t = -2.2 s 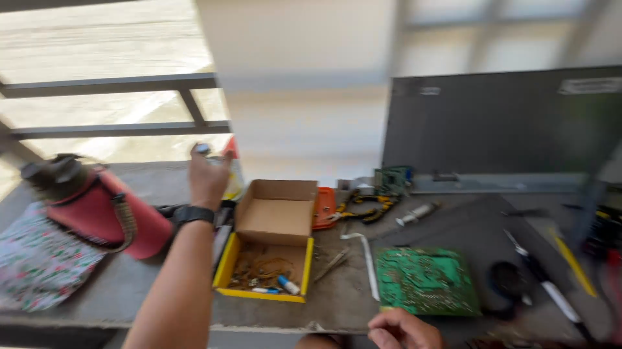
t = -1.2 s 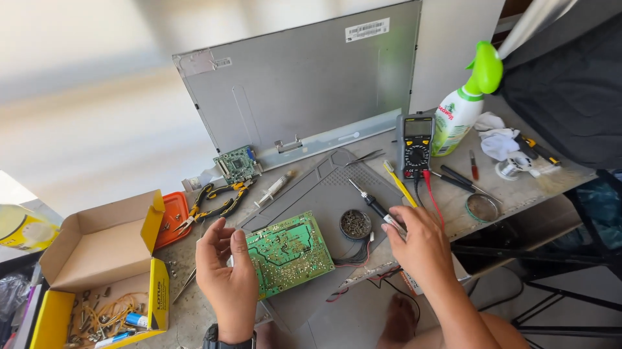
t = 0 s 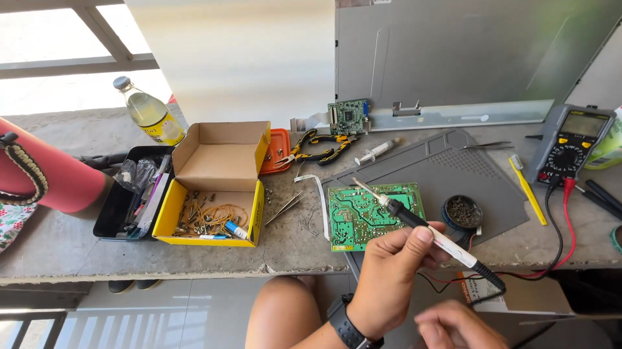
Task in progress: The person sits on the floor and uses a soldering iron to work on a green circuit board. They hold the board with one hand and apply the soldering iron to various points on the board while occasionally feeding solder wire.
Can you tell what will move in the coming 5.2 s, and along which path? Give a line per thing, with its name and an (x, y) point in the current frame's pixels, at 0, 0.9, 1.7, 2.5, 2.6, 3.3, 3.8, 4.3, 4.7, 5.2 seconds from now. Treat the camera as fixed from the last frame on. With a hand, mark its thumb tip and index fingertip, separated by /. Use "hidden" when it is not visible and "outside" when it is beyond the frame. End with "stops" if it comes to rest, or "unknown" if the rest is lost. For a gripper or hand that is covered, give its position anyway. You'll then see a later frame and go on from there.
white and black soldering iron: (428, 231) (583, 245) (536, 228) (539, 224) (549, 232) (560, 243) (551, 241) (570, 251) (536, 269) (538, 275)
short thin piece of solder wire: hidden hidden hidden hidden hidden hidden hidden hidden (492, 272) (485, 283)
left hand: (428, 231)/(446, 250) (313, 194)/(318, 193) (299, 195)/(299, 199) (308, 212)/(303, 212) (302, 216)/(304, 222) (303, 213)/(293, 218) (292, 219)/(286, 208) (360, 234)/(368, 231) (477, 285)/(489, 282) (480, 288)/(475, 287)
right hand: (430, 317)/(415, 322) (562, 244)/(586, 235) (522, 222)/(533, 221) (547, 220)/(554, 219) (543, 227)/(556, 226) (549, 234)/(562, 235) (548, 235)/(560, 237) (565, 247)/(566, 236) (499, 279)/(512, 267) (496, 284)/(512, 278)

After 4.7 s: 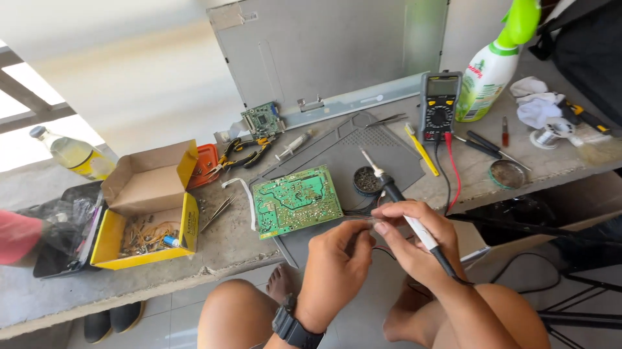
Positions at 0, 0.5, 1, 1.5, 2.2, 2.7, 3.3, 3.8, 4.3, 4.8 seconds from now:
white and black soldering iron: (404, 210) (413, 216) (467, 179) (463, 184) (465, 184) (475, 180) (442, 191) (395, 204) (394, 207) (390, 207)
short thin piece of solder wire: (373, 222) (379, 234) (367, 197) (359, 169) (356, 169) hidden hidden (311, 219) stops
left hand: (364, 236)/(375, 231) (376, 239)/(372, 240) (331, 196)/(333, 195) (352, 171)/(348, 173) (350, 171)/(347, 173) (280, 211)/(280, 217) (301, 223)/(298, 223) (305, 222)/(302, 223) stops
right hand: (379, 226)/(385, 214) (387, 232)/(395, 223) (460, 183)/(467, 168) (449, 179)/(457, 170) (451, 179)/(459, 171) (471, 179)/(470, 171) (440, 187)/(432, 188) (392, 202)/(391, 201) (390, 204)/(389, 203) (384, 204)/(384, 204)

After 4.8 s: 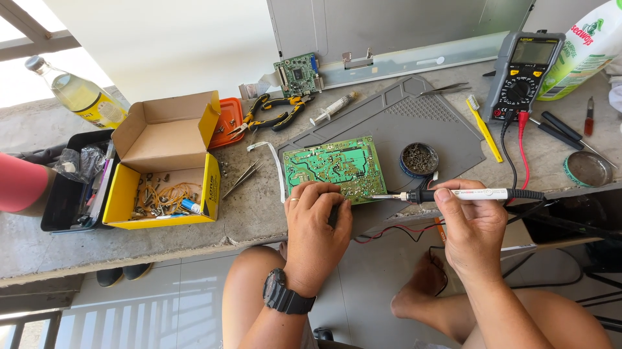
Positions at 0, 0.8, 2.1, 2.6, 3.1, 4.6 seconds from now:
white and black soldering iron: (449, 195) (447, 194) (447, 193) (446, 194) (446, 193) (564, 171)
left hand: (346, 201)/(345, 204) (347, 200)/(344, 204) (339, 197)/(337, 200) (339, 197)/(337, 200) (339, 197)/(336, 199) (406, 148)/(399, 155)
right hand: (442, 191)/(440, 190) (441, 191)/(439, 189) (441, 190)/(440, 190) (441, 190)/(438, 188) (440, 190)/(439, 187) (565, 162)/(565, 164)

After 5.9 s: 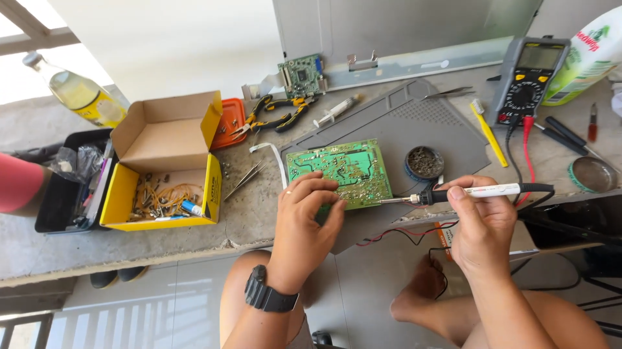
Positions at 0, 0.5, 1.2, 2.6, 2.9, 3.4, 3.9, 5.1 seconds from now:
white and black soldering iron: (460, 194) (450, 195) (449, 195) (448, 194) (447, 193) (448, 193) (447, 193) (565, 180)
short thin piece of solder wire: (351, 200) (352, 200) (353, 199) (350, 198) (350, 196) (338, 188) (336, 189) (417, 154)
left hand: (342, 202)/(340, 204) (344, 202)/(341, 202) (346, 202)/(343, 204) (342, 199)/(339, 201) (341, 199)/(339, 202) (332, 193)/(329, 195) (328, 194)/(325, 196) (408, 155)/(402, 162)
right hand: (456, 190)/(455, 186) (446, 191)/(447, 188) (446, 191)/(447, 188) (443, 190)/(443, 187) (443, 190)/(443, 188) (442, 189)/(442, 187) (442, 189)/(442, 187) (570, 173)/(571, 177)

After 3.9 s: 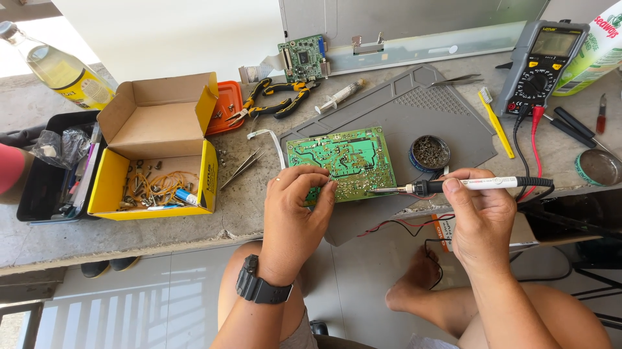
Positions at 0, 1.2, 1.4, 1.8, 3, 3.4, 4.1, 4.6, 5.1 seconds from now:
white and black soldering iron: (456, 185) (578, 173) (591, 173) (591, 175) (459, 193) (455, 191) (450, 189) stops
short thin piece of solder wire: (340, 179) (424, 144) (423, 145) (420, 144) (346, 193) (351, 193) (350, 193) (349, 193) (345, 187)
left hand: (332, 185)/(329, 187) (416, 145)/(409, 152) (411, 145)/(404, 152) (414, 144)/(406, 152) (337, 197)/(333, 198) (343, 196)/(339, 196) (343, 195)/(339, 197) (342, 195)/(338, 197) (338, 190)/(335, 191)
right hand: (451, 181)/(450, 179) (584, 166)/(585, 170) (597, 165)/(599, 168) (598, 167)/(598, 170) (457, 187)/(455, 185) (451, 184)/(450, 182) (447, 182)/(447, 183) stops

